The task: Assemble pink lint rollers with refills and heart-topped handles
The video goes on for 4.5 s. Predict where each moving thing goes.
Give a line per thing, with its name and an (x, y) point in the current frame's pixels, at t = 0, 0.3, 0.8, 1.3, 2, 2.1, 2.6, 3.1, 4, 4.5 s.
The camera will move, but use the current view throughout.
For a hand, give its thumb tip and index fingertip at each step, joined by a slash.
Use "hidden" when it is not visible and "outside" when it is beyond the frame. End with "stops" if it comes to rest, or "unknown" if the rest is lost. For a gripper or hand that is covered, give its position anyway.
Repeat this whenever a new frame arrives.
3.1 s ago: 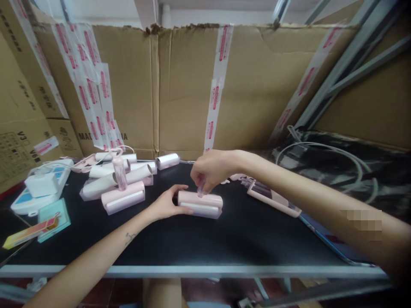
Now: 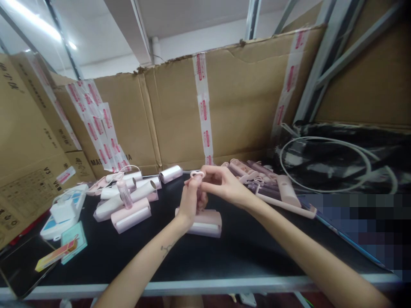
pink lint roller head with clear cover: (203, 223) (203, 224) (206, 227) (205, 226) (196, 222) (191, 220) (193, 188) (187, 174) stops
translucent purple handle: (199, 201) (198, 201) (196, 201) (199, 202) (194, 199) (189, 194) (193, 171) (186, 162) stops
pink heart-shaped handle cap: (196, 176) (196, 177) (196, 178) (198, 178) (194, 178) (189, 176) (193, 155) (185, 146) stops
pink lint roller with heart-topped handle: (131, 215) (131, 215) (131, 215) (131, 215) (131, 215) (131, 215) (145, 225) (190, 186) stops
white refill roll: (171, 174) (171, 174) (171, 174) (171, 174) (171, 174) (171, 174) (171, 174) (171, 174) (171, 160) hidden
translucent purple roller cover: (173, 180) (173, 180) (173, 180) (173, 180) (173, 180) (173, 180) (173, 180) (172, 172) (170, 155) (189, 191)
left hand: (197, 173)/(202, 197) (197, 175)/(200, 197) (188, 175)/(202, 193) (189, 175)/(204, 195) (197, 193)/(192, 181) (178, 203)/(165, 181) (140, 234)/(138, 220) (188, 196)/(184, 181) (164, 169)/(166, 149) (181, 207)/(198, 197)
right hand: (196, 186)/(200, 185) (195, 188)/(202, 185) (194, 184)/(201, 185) (184, 181)/(172, 180) (200, 194)/(188, 175) (207, 220)/(191, 191) (198, 194)/(197, 184) (199, 167)/(198, 163) (193, 192)/(188, 194) unknown

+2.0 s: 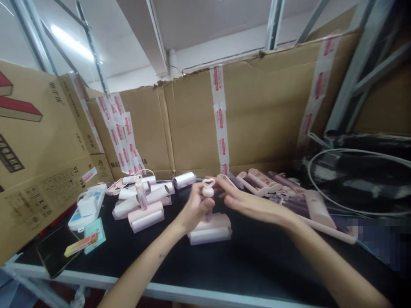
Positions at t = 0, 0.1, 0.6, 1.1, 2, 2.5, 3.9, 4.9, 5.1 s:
pink lint roller head with clear cover: (210, 229) (205, 228) (208, 197) (203, 181) stops
translucent purple handle: (208, 207) (202, 201) (207, 179) (200, 169) stops
pink heart-shaped handle cap: (208, 186) (203, 183) (207, 162) (199, 154) stops
pink lint roller with heart-topped handle: (146, 216) (146, 216) (159, 229) (204, 194) (207, 191) stops
white refill roll: (185, 180) (185, 180) (185, 180) (185, 180) (186, 167) hidden (238, 194) (239, 206) (237, 206)
translucent purple roller cover: (186, 186) (186, 186) (186, 186) (186, 178) (184, 162) (203, 198) (190, 222) (193, 224) (194, 222)
left hand: (212, 200)/(206, 189) (193, 209)/(179, 187) (153, 236)/(152, 222) (201, 204)/(197, 188) (178, 175)/(180, 156) (195, 214)/(212, 205) (190, 229)/(190, 204) (192, 230)/(191, 210) (193, 229)/(190, 208)
right hand: (214, 202)/(203, 182) (221, 229)/(204, 199) (211, 203)/(210, 192) (214, 175)/(212, 170) (207, 200)/(202, 201) unknown

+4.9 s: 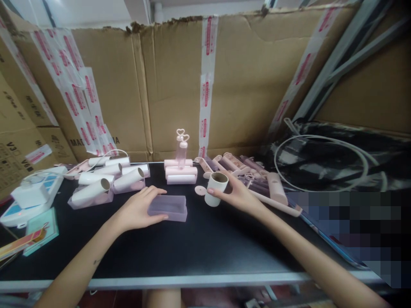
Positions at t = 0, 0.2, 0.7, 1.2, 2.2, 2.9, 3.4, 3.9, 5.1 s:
white refill roll: (216, 188) (214, 189) (215, 182) (174, 176) (182, 183) (196, 196) (180, 185) (175, 181) (171, 187)
translucent purple roller cover: (168, 208) (168, 206) (182, 215) stops
round pink end cap: (211, 204) (211, 204) (197, 196) (157, 185) (159, 188) (195, 220) (178, 206) (184, 197) hidden
round pink end cap: (200, 190) (200, 190) (200, 190) (200, 189) (199, 177) hidden hidden hidden hidden
pink roller frame: hidden hidden hidden hidden hidden hidden (264, 161) (263, 154) (184, 187)
left hand: (166, 215)/(166, 194) (167, 213)/(165, 191) (212, 200)/(192, 172) (166, 168)/(164, 176) (172, 176)/(170, 181) (193, 231)/(185, 168) (179, 203)/(171, 161) (183, 203)/(168, 162) (188, 202)/(169, 159)
right hand: (209, 188)/(208, 173) (208, 191)/(206, 176) (218, 171)/(209, 164) (205, 191)/(204, 188) (201, 196)/(201, 172) (205, 227)/(202, 167) (250, 162)/(254, 163) (258, 146)/(255, 150) (182, 174)/(184, 169)

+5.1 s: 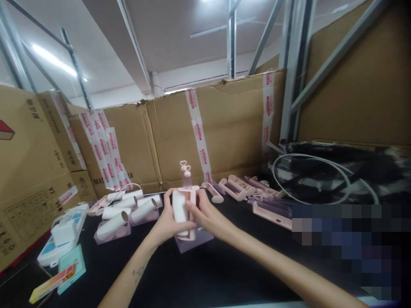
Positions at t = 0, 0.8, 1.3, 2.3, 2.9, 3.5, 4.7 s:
white refill roll: (180, 212) (193, 236) (197, 208) (201, 238) (199, 241) (199, 240) (197, 243)
translucent purple roller cover: (195, 240) (195, 240) (195, 240) (208, 249) (200, 246) stops
pink roller frame: (191, 212) (206, 228) (207, 207) (209, 231) (197, 229) (198, 229) (194, 234)
translucent purple handle: (218, 189) (218, 189) (218, 189) (218, 189) (218, 187) (200, 199) (193, 209)
left hand: (196, 225)/(176, 189) (190, 254)/(204, 215) (206, 229)/(181, 178) (196, 251)/(184, 212) (190, 247)/(185, 217) (190, 248)/(186, 220) (191, 249)/(187, 226)
right hand: (188, 201)/(189, 196) (214, 232)/(209, 236) (207, 210)/(199, 203) (200, 237)/(194, 230) (212, 184)/(215, 185) (197, 197)/(197, 195) (189, 218)/(195, 214)

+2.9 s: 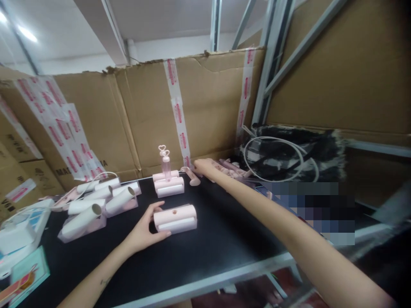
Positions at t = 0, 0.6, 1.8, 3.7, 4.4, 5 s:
white refill roll: (177, 224) (177, 224) (175, 226) (165, 236) stops
translucent purple roller cover: (177, 229) (177, 228) (176, 231) (164, 243) stops
pink roller frame: (175, 213) (176, 213) (172, 218) (165, 224) (168, 222) (170, 222)
translucent purple handle: (196, 170) (178, 184) (171, 195) (162, 200) (166, 198) (163, 203)
left hand: (168, 232)/(163, 203) (168, 232)/(164, 205) (169, 233)/(165, 211) (181, 194)/(167, 198) (186, 199)/(171, 206) (147, 183)/(172, 201)
right hand: (191, 167)/(194, 168) (175, 183)/(176, 180) (167, 204)/(173, 200) unknown

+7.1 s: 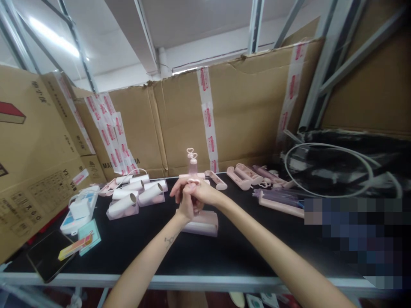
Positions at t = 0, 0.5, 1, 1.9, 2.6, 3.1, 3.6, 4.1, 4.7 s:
white refill roll: (200, 228) (198, 228) (199, 218) (194, 190) stops
translucent purple roller cover: (200, 233) (199, 234) (200, 223) (194, 193) stops
pink roller frame: (202, 218) (198, 217) (199, 209) (192, 183) stops
translucent purple handle: (195, 203) (194, 202) (194, 195) (189, 172) stops
pink heart-shaped handle cap: (193, 182) (194, 182) (193, 177) (189, 158) stops
white refill roll: (150, 192) (150, 192) (150, 192) (153, 191) (204, 192) (209, 208) (209, 208) (215, 208) (214, 203)
translucent purple roller cover: (153, 200) (153, 200) (153, 200) (154, 200) (188, 208) (186, 181) (189, 190) (166, 207) (166, 207)
pair of round pink end caps: hidden hidden hidden hidden (194, 212) (211, 200) (228, 189) (227, 193) (226, 198)
left hand: (189, 180)/(193, 198) (188, 186)/(204, 198) (193, 226)/(190, 206) (161, 199)/(159, 174) (182, 219)/(182, 202) (183, 189)/(188, 175) (184, 199)/(183, 183) (220, 223)/(215, 196) (218, 207)/(209, 188)
right hand: (184, 190)/(171, 194) (199, 162)/(184, 162) unknown

